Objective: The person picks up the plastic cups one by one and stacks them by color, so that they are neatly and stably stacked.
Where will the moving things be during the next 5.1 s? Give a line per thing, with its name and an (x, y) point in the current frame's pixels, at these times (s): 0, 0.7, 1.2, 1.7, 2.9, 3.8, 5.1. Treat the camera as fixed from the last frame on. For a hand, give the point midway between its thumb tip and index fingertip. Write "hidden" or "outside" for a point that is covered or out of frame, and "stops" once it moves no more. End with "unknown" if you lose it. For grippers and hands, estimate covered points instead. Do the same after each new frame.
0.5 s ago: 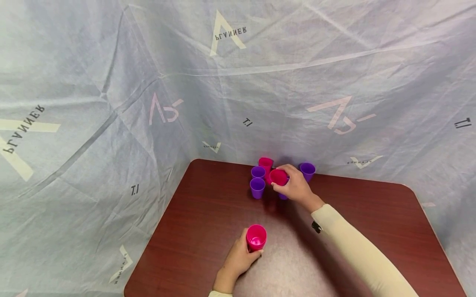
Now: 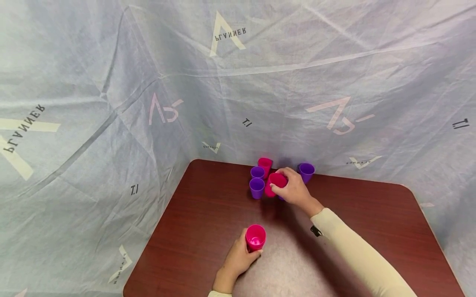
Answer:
stack of pink plastic cups: (255, 239) (256, 239) (256, 240) (256, 243) (255, 246) stops
pink plastic cup: (275, 185) (265, 199) (261, 210) (259, 218) (257, 228) (255, 233) (257, 235)
right hand: (274, 181) (268, 189) (265, 198) (261, 206) (254, 228) (253, 235) (254, 235)

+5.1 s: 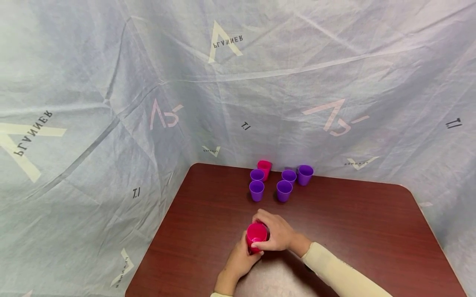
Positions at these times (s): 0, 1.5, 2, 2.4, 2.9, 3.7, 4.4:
right hand: (254, 236) (263, 215) (266, 206) (268, 200) (270, 194) (272, 184) (272, 174)

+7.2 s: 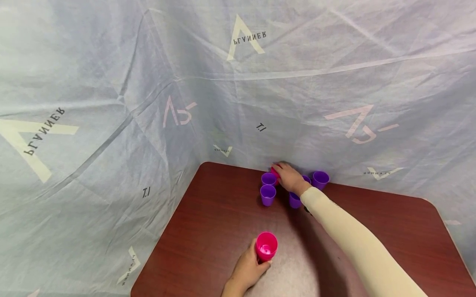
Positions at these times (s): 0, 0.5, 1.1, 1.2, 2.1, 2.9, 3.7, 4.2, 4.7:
pink plastic cup: (275, 173) (277, 176) (279, 179) (279, 179) (284, 174) (286, 183) (285, 188) (285, 190) (284, 195)
right hand: (275, 172) (276, 175) (281, 176) (281, 176) (284, 173) (286, 179) (288, 181) (288, 182) (287, 186)

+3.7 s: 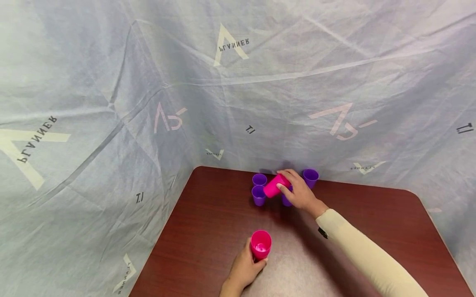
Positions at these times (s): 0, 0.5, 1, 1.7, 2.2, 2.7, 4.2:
pink plastic cup: (276, 186) (275, 189) (275, 193) (276, 199) (275, 204) (274, 207) (271, 217)
right hand: (278, 179) (278, 181) (278, 185) (279, 188) (277, 192) (276, 196) (272, 205)

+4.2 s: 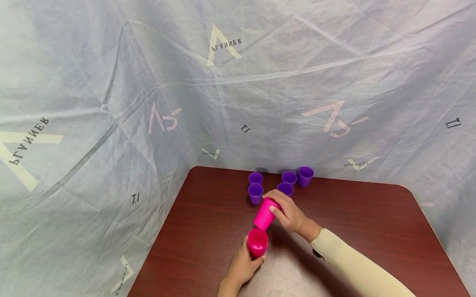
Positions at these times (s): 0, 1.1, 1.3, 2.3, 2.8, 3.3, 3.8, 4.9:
stack of pink plastic cups: (257, 254) (258, 254) (258, 254) (257, 255) (256, 255) (254, 253) (250, 250) (244, 244)
pink plastic cup: (266, 214) (262, 225) (261, 227) (260, 239) (260, 241) (257, 239) (251, 234) (242, 230)
left hand: (260, 247) (261, 249) (261, 249) (260, 248) (261, 248) (258, 246) (254, 243) (241, 242)
right hand: (268, 203) (263, 217) (262, 220) (254, 235) (252, 240) (250, 238) (243, 234) (276, 195)

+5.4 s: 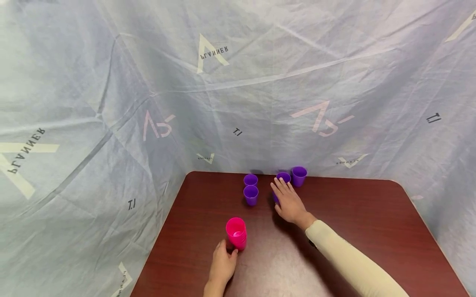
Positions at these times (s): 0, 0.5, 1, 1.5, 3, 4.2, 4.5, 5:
purple plastic cup: (276, 198) (276, 198) (276, 198) (283, 198) (287, 229) (286, 242) stops
left hand: (235, 249) (246, 264) (260, 269) (263, 257) (273, 244) (284, 240) stops
right hand: (275, 194) (274, 195) (277, 196) (278, 197) (278, 227) (277, 246) (275, 244) (274, 233)

